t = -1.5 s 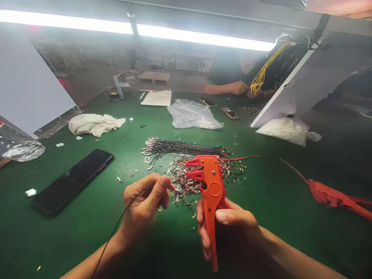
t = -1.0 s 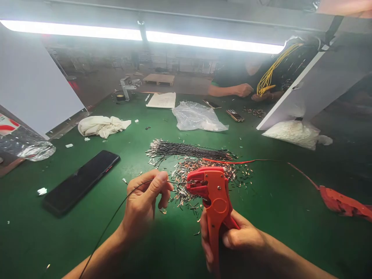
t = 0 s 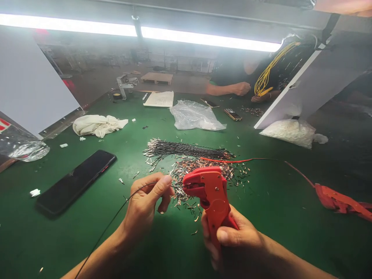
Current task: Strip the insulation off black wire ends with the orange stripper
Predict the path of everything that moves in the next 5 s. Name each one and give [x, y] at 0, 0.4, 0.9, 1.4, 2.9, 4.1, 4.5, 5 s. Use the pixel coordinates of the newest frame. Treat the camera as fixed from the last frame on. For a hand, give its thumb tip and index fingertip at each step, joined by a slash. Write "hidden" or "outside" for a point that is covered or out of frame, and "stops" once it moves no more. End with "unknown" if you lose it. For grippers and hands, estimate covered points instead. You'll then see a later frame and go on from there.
orange wire stripper: [216, 205] [217, 201] [220, 195] [213, 201] stops
thin black wire: [119, 212] [122, 211] [119, 203] [158, 203] [155, 196] [155, 188] [159, 193] [160, 198]
left hand: [168, 177]/[170, 197] [171, 176]/[172, 197] [172, 170]/[180, 180] [176, 188]/[177, 201] [179, 194]/[175, 203] [171, 180]/[171, 188] [174, 185]/[176, 194] [176, 186]/[176, 195]
right hand: [220, 236]/[208, 234] [217, 226]/[213, 231] [219, 218]/[219, 232] [216, 227]/[221, 241] [222, 238]/[214, 240] [221, 225]/[208, 239] [218, 235]/[205, 245] [217, 230]/[204, 241]

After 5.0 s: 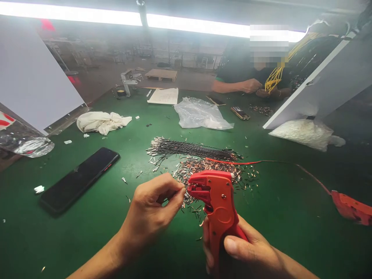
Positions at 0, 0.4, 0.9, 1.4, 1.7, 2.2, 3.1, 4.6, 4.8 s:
orange wire stripper: [221, 212] [223, 214] [223, 211] [223, 210] [224, 207] [256, 190] [221, 185] [201, 220] [201, 220]
thin black wire: [164, 202] [167, 201] [166, 199] [163, 196] [189, 186] [173, 182] hidden hidden hidden
left hand: [181, 190]/[182, 200] [182, 194]/[183, 206] [183, 192]/[184, 202] [179, 186]/[181, 194] [181, 195]/[187, 198] [176, 182]/[176, 190] [168, 175]/[172, 175] [188, 196]/[198, 197] [196, 203]/[200, 203]
right hand: [227, 243]/[211, 251] [226, 250]/[216, 261] [227, 245]/[224, 267] [239, 235]/[211, 247] [243, 227]/[213, 248] [267, 198]/[248, 226] [220, 196]/[220, 187] [210, 199]/[206, 198] [211, 195]/[207, 197]

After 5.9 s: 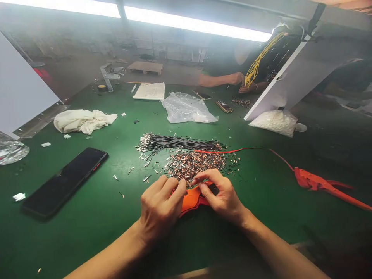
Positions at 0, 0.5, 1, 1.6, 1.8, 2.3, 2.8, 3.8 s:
orange wire stripper: [192, 199] [190, 199] [197, 178] [199, 188] [202, 189] [203, 186] stops
left hand: [182, 187]/[187, 186] [173, 182]/[176, 184] [169, 181]/[172, 181] [165, 180]/[170, 179] [165, 180]/[171, 177] [157, 175]/[167, 170] [159, 178]/[168, 174] [161, 180]/[169, 178]
right hand: [202, 184]/[196, 182] [208, 205]/[202, 187] [207, 197]/[195, 195] [217, 205]/[199, 215] [221, 200]/[202, 220] [219, 200]/[199, 215] [215, 195]/[201, 214] [216, 192]/[201, 219]

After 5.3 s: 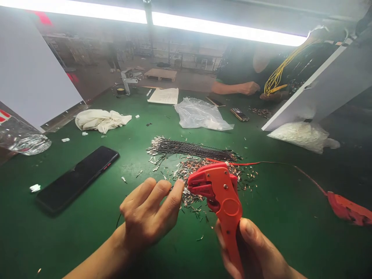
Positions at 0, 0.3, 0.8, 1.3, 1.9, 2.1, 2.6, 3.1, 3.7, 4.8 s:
orange wire stripper: [228, 208] [228, 206] [217, 201] [230, 205] [230, 204] [230, 202] [229, 200] [224, 197] [221, 207] [223, 203]
thin black wire: [119, 220] [119, 217] [122, 214] [120, 216] [125, 217] [126, 217] [125, 215] [127, 212] [128, 214] [129, 217]
right hand: [239, 217]/[224, 259] [238, 217]/[225, 253] [230, 215]/[199, 223] [235, 244]/[218, 249] [228, 242]/[222, 251] [226, 234]/[227, 249] [225, 225]/[227, 237] [220, 216]/[223, 232] [226, 238]/[217, 254] [226, 220]/[218, 241]

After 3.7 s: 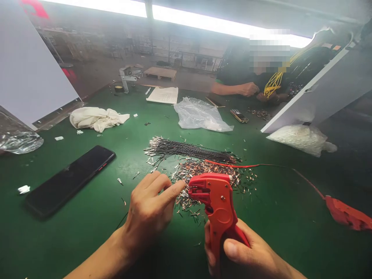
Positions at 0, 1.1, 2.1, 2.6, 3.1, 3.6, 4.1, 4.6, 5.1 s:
orange wire stripper: [220, 212] [223, 208] [244, 187] [260, 180] [243, 185] [245, 184] [243, 179] [223, 189] [219, 199]
thin black wire: [122, 221] [123, 224] [165, 200] [205, 205] [208, 211] [201, 214] [195, 202] [171, 214] [177, 198]
left hand: [174, 187]/[185, 185] [177, 193]/[185, 194] [179, 187]/[184, 190] [190, 205]/[198, 207] [196, 213]/[201, 213] [204, 229]/[207, 226] [189, 202]/[196, 199] [182, 193]/[187, 190] [187, 196]/[188, 207]
right hand: [226, 247]/[216, 263] [226, 227]/[217, 249] [249, 208]/[221, 204] [237, 204]/[234, 193] [224, 214]/[221, 201] [222, 208]/[223, 199] [228, 198]/[225, 192] [215, 220]/[206, 206] [210, 230]/[200, 218]

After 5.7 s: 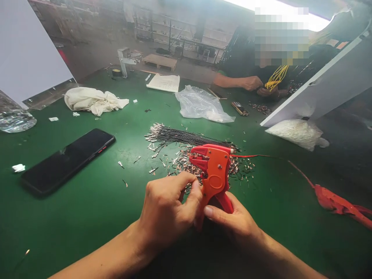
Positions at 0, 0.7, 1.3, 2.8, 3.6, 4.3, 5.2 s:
orange wire stripper: [214, 181] [218, 183] [235, 174] [228, 190] [230, 195] [226, 188] [221, 198]
thin black wire: [188, 190] [193, 195] [206, 189] [189, 161] [165, 174] [177, 173] [192, 175]
left hand: [196, 184]/[197, 192] [198, 190]/[201, 195] [198, 188]/[205, 189] [174, 163]/[182, 165] [177, 166]/[185, 170] [187, 173]/[189, 169] [185, 174]/[189, 190]
right hand: [205, 208]/[200, 205] [210, 199]/[210, 215] [224, 200]/[214, 190] [228, 231]/[210, 214] [231, 238]/[220, 238] [226, 216]/[217, 219] [227, 235]/[211, 235]

